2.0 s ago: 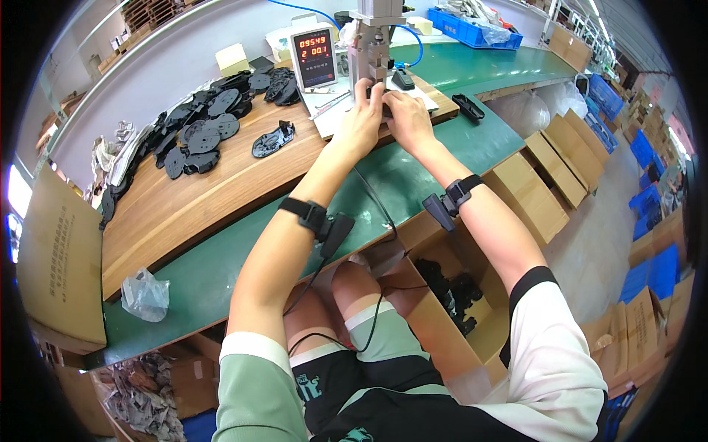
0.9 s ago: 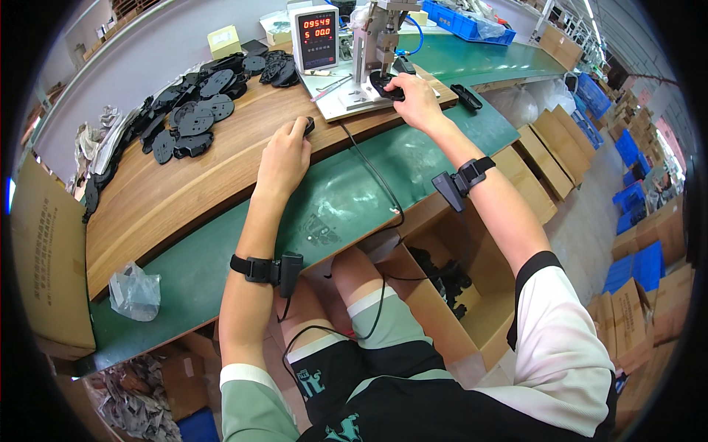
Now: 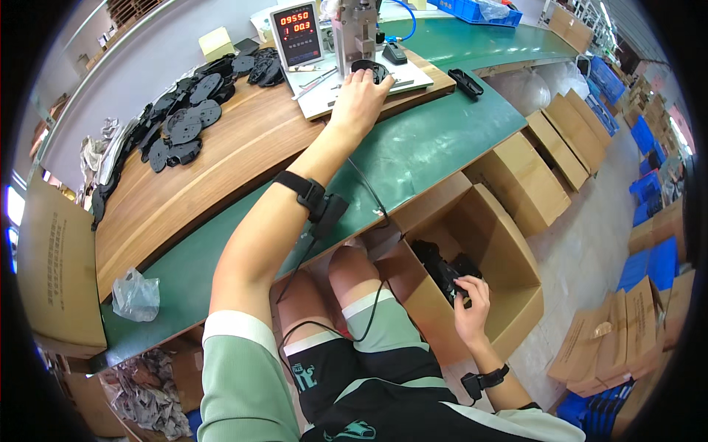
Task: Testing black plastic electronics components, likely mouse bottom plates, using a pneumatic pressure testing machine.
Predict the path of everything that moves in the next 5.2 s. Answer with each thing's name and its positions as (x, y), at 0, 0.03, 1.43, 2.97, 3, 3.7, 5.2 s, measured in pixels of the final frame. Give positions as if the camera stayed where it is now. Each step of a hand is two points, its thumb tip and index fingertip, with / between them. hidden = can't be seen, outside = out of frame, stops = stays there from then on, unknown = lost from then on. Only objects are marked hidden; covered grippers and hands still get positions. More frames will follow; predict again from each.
black plastic mouse plate: (370, 73) (372, 73) (371, 74) (375, 78) (376, 77) (499, 197) hidden
black plastic mouse plate: hidden hidden hidden (253, 136) (258, 138) (370, 73) (381, 71)
left hand: (374, 90)/(384, 79) (376, 90)/(385, 79) (332, 101)/(338, 67) (257, 145)/(252, 122) (263, 149)/(258, 126) (368, 93)/(385, 75) (376, 94)/(391, 43)
right hand: (461, 295)/(459, 283) (462, 297)/(460, 286) (391, 86)/(380, 73) (400, 91)/(388, 78) (399, 91)/(388, 79) (500, 208)/(504, 203) (397, 99)/(390, 74)

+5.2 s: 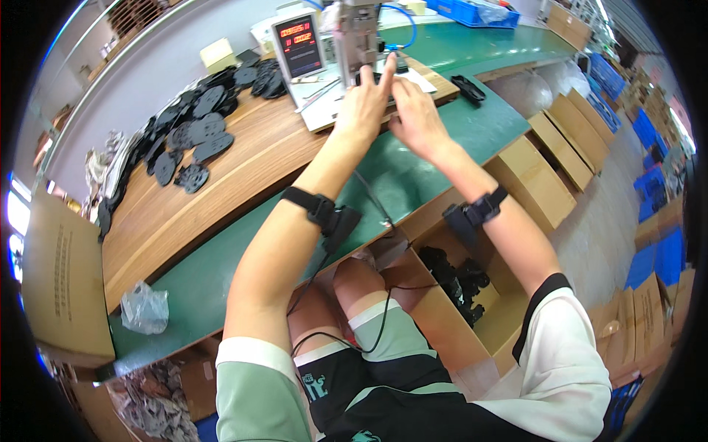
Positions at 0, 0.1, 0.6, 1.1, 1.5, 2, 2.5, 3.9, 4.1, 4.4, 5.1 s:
black plastic mouse plate: (379, 84) (380, 83) (375, 87) (374, 89) (370, 91) (375, 92) (364, 91) (461, 293) hidden hidden hidden
black plastic mouse plate: (193, 178) (193, 178) (193, 177) (214, 182) (221, 183) (225, 185) (205, 185) stops
left hand: (376, 108)/(388, 55) (380, 111)/(389, 53) (214, 184)/(200, 177) (220, 185)/(218, 178) (221, 192)/(216, 180) (224, 199)/(218, 184) (194, 219)/(183, 196) unknown
right hand: (397, 112)/(388, 87) (391, 105)/(383, 85) (389, 99)/(379, 87) (385, 100)/(378, 88) (380, 104)/(374, 95) (383, 106)/(378, 96) (373, 109)/(366, 95) (460, 301)/(458, 300) (461, 279)/(455, 274) (496, 361)/(471, 363) unknown

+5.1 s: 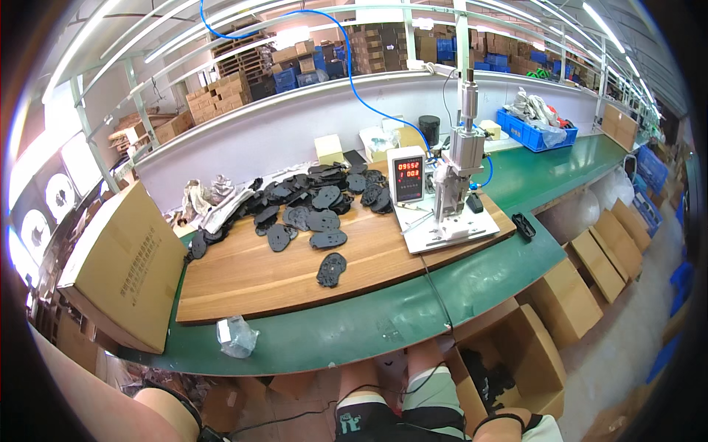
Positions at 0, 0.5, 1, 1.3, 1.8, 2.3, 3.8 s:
black plastic mouse plate: (331, 270) (331, 270) (331, 270) (331, 270) (331, 270) (332, 266) (466, 227)
black plastic mouse plate: (327, 239) (327, 239) (327, 239) (327, 239) (327, 239) (327, 239) (350, 253)
left hand: (199, 349)/(106, 266) (153, 327)/(73, 245) (124, 304)/(57, 229) (117, 309)/(53, 241) (125, 359)/(48, 302) (154, 287)/(63, 219) (343, 269)/(346, 250)

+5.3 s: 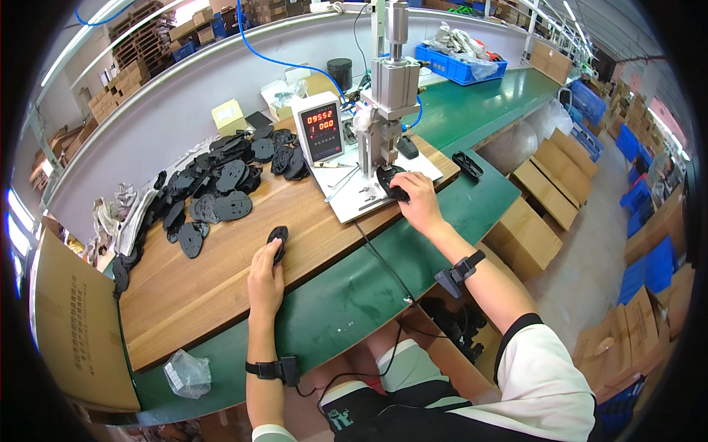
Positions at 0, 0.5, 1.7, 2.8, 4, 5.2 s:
black plastic mouse plate: (277, 243) (276, 244) (366, 195) (386, 180) (394, 182) (475, 337)
left hand: (277, 264)/(278, 241) (273, 262)/(271, 240) (363, 223)/(374, 198) (388, 204)/(402, 177) (290, 255)/(280, 243) (293, 258)/(286, 249)
right hand: (401, 195)/(394, 186) (401, 197)/(393, 186) (408, 184)/(402, 173) (450, 309)/(447, 303) (404, 200)/(393, 184) (483, 345)/(485, 339)

